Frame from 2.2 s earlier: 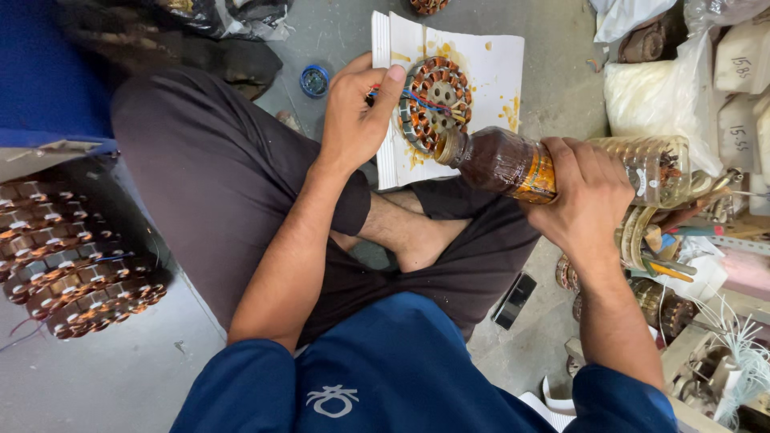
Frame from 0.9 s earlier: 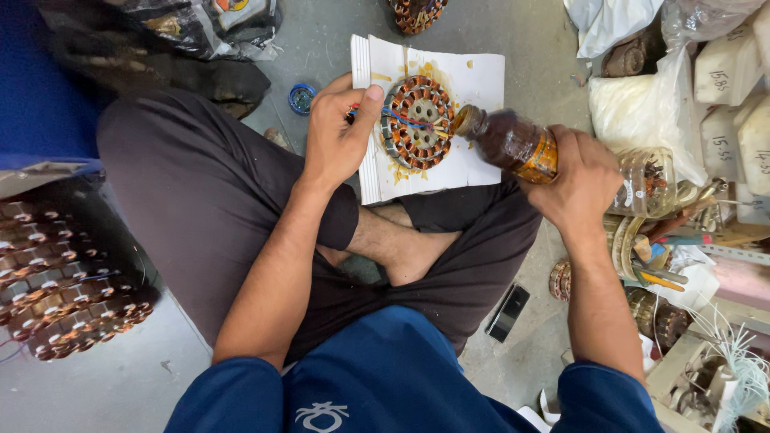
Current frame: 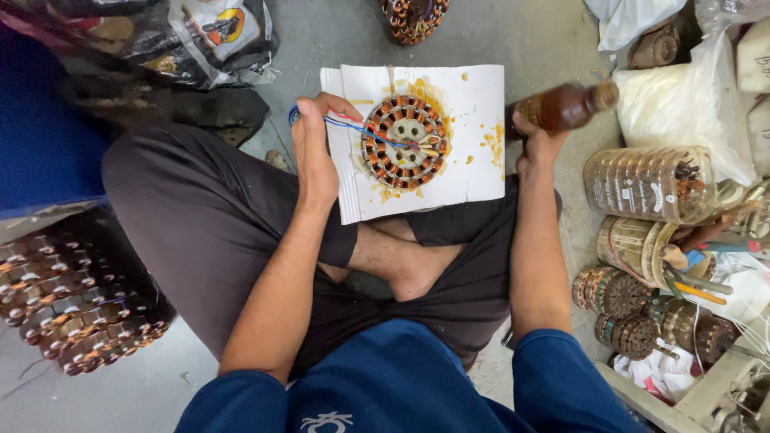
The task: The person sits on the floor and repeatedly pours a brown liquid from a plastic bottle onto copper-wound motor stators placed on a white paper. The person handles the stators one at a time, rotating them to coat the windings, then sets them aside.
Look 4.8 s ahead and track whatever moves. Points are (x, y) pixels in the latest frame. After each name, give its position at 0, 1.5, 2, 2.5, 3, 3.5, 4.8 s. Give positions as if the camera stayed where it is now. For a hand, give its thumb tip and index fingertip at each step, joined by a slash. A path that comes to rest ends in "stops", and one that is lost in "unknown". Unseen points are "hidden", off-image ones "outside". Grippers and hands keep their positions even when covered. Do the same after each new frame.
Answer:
copper-wound motor stator: (404, 142) hidden hidden outside stops
copper-wound motor stator: (108, 342) (108, 342) (108, 342) (108, 342) (108, 342) (108, 342) (401, 394)
left hand: (302, 105)/(351, 121) (248, 84)/(307, 77) (247, 75)/(287, 69) (246, 75)/(281, 72) (203, 213)/(202, 200) (163, 349)/(46, 410) outside/(389, 384)
right hand: (515, 118)/(557, 104) outside outside outside (590, 284)/(519, 170) (531, 303)/(464, 247) outside/(458, 333)

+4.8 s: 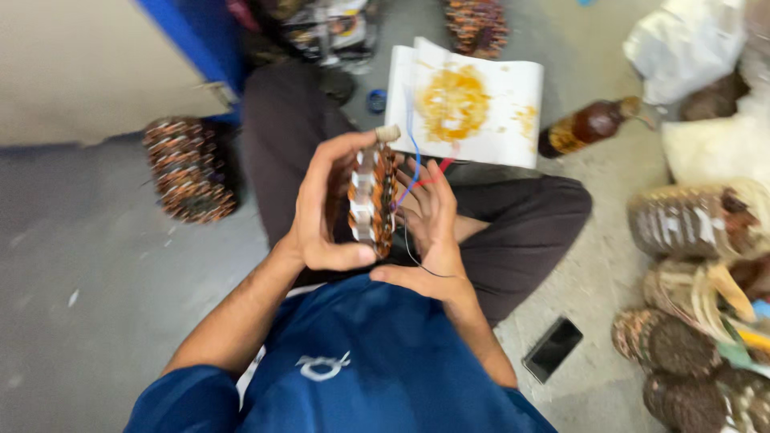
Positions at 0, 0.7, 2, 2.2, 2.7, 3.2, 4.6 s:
plastic bottle of brown liquid: (586, 126) (586, 126) (586, 126) (586, 126) (597, 119) (649, 96) (522, 96)
copper-wound motor stator: (372, 200) (446, 95) (439, 103) (438, 106) (440, 107) (443, 110) (444, 96)
stained white paper pad: (464, 106) (464, 106) (444, 113) (447, 117) (449, 117) (450, 121) (452, 113)
left hand: (370, 250)/(360, 136) (386, 55)/(365, 48) (416, 77)/(398, 77) (417, 71)/(397, 80) (408, 68)/(394, 85) (405, 67)/(390, 89) (406, 44)/(392, 65)
right hand: (373, 273)/(430, 163) (431, 121)/(444, 34) (475, 91)/(494, 74) (568, 143)/(610, 147) (555, 116)/(598, 123) (618, 102)/(628, 84) (514, 121)/(528, 65)

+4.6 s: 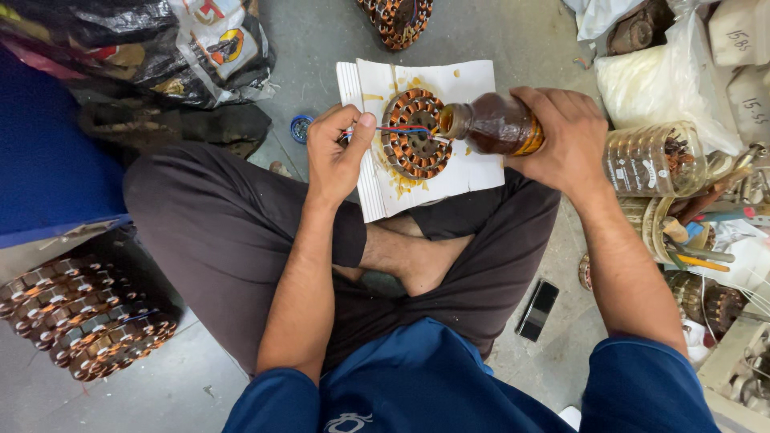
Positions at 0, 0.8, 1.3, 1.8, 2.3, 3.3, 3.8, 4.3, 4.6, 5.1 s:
plastic bottle of brown liquid: (508, 125) (500, 132) (510, 138) (503, 118) (494, 108) (474, 103) (464, 114) (470, 124) (463, 149) (479, 162)
left hand: (372, 114)/(358, 135) (368, 114)/(355, 138) (364, 112)/(354, 136) (364, 114)/(354, 138) (367, 122)/(354, 140) (378, 142)/(365, 151) (379, 145)/(368, 150) (374, 132)/(363, 143) (366, 118)/(353, 137) (365, 119)/(355, 136)
right hand: (504, 154)/(513, 96) (512, 152)/(518, 101) (516, 159)/(522, 107) (518, 136)/(524, 93) (510, 124)/(516, 80) (494, 117)/(492, 67) (486, 120)/(480, 75) (500, 135)/(485, 85) (497, 155)/(479, 111) (503, 174)/(492, 127)

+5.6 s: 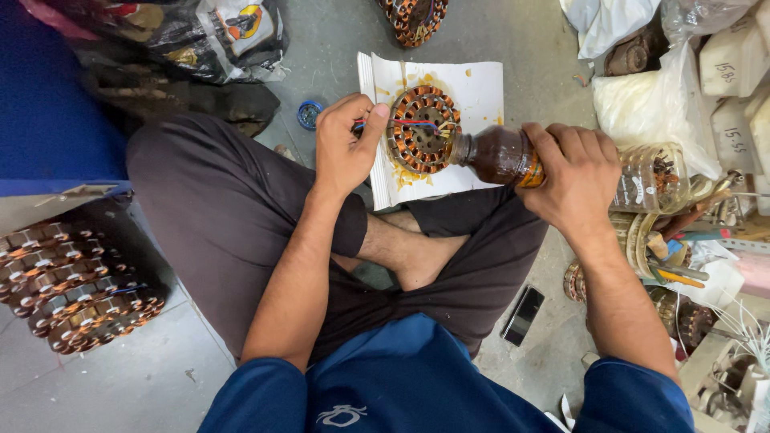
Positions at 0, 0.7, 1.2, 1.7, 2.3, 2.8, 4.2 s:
plastic bottle of brown liquid: (510, 158) (511, 176) (522, 140) (506, 110) (484, 98) (473, 117) (494, 172)
stained white paper pad: (432, 130) (431, 133) (431, 131) (432, 130) (445, 125) (448, 118) (436, 119)
left hand: (385, 105)/(368, 122) (387, 108)/(368, 126) (386, 107)/(368, 126) (386, 114)/(371, 130) (407, 153)/(399, 150) (412, 179)/(403, 169) (389, 115)/(371, 125)
right hand: (529, 173)/(529, 126) (526, 191)/(531, 146) (533, 157)/(544, 116) (520, 129)/(530, 87) (503, 120)/(503, 70) (495, 128)/(491, 84) (512, 194)/(514, 143)

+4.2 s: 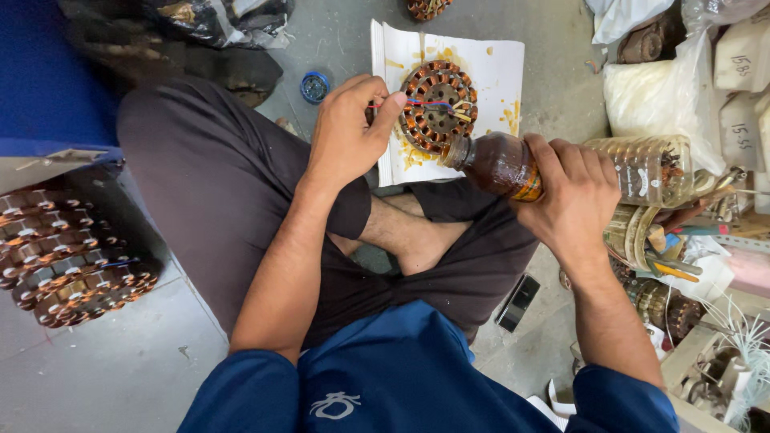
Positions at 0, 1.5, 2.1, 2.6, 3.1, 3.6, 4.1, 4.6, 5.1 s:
plastic bottle of brown liquid: (505, 166) (563, 103) (569, 100) stops
copper-wound motor stator: (437, 107) (452, 120) (442, 109) (440, 73) outside outside outside stops
stained white paper pad: (448, 105) (452, 122) (442, 114) stops
left hand: (402, 97)/(382, 107) (359, 54)/(402, 52) (348, 35)/(391, 30) (348, 23)/(389, 20) (273, 13)/(323, 9) (287, 4)/(325, 6) (287, 13)/(325, 17) (291, 59)/(316, 86) (144, 236)/(96, 224)
right hand: (522, 190)/(531, 138) (525, 115)/(569, 99) (439, 175)/(492, 59) (422, 122)/outside outside outside unknown

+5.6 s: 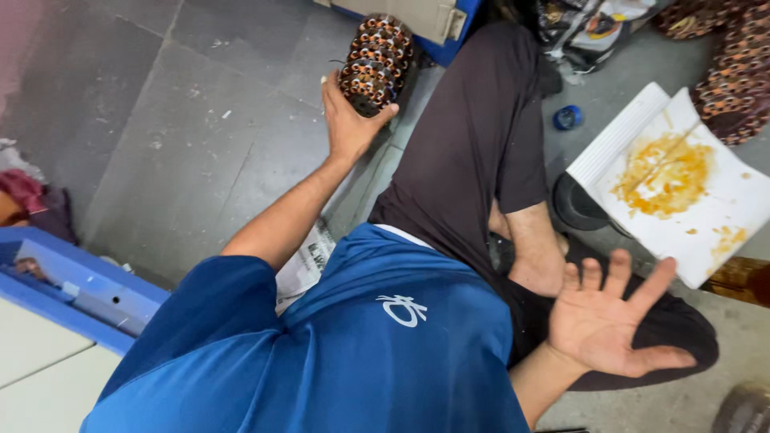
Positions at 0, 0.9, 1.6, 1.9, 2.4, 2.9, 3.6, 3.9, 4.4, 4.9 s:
plastic bottle of brown liquid: (740, 279) (740, 279) (740, 279) (740, 279) (740, 279) (740, 279) (740, 279) (740, 279) (740, 279) outside
copper-wound motor stator: (367, 91) (467, 122) (639, 187) (659, 158) (648, 162) (660, 167) (645, 170) (634, 165) (656, 174) (636, 186)
stained white paper pad: (671, 183) (671, 183) (671, 183) (671, 183) (659, 169) (673, 179) (678, 176) (675, 175) (683, 181) (666, 188)
left hand: (394, 107)/(332, 69) (450, 158)/(488, 57) (664, 193)/(724, 114) (637, 73)/(617, 64) (640, 116)/(647, 82) (655, 129)/(666, 113) (679, 110)/(656, 117) (639, 166)/(652, 130) (682, 145)/(654, 136) (668, 125)/(647, 130)
right hand: (693, 368)/(663, 270) (525, 316)/(555, 242) (616, 222)/outside (652, 174)/outside (674, 153)/outside (671, 105)/(742, 43) (686, 186)/outside (692, 123)/(760, 64) (668, 120)/(700, 92) (720, 288)/outside

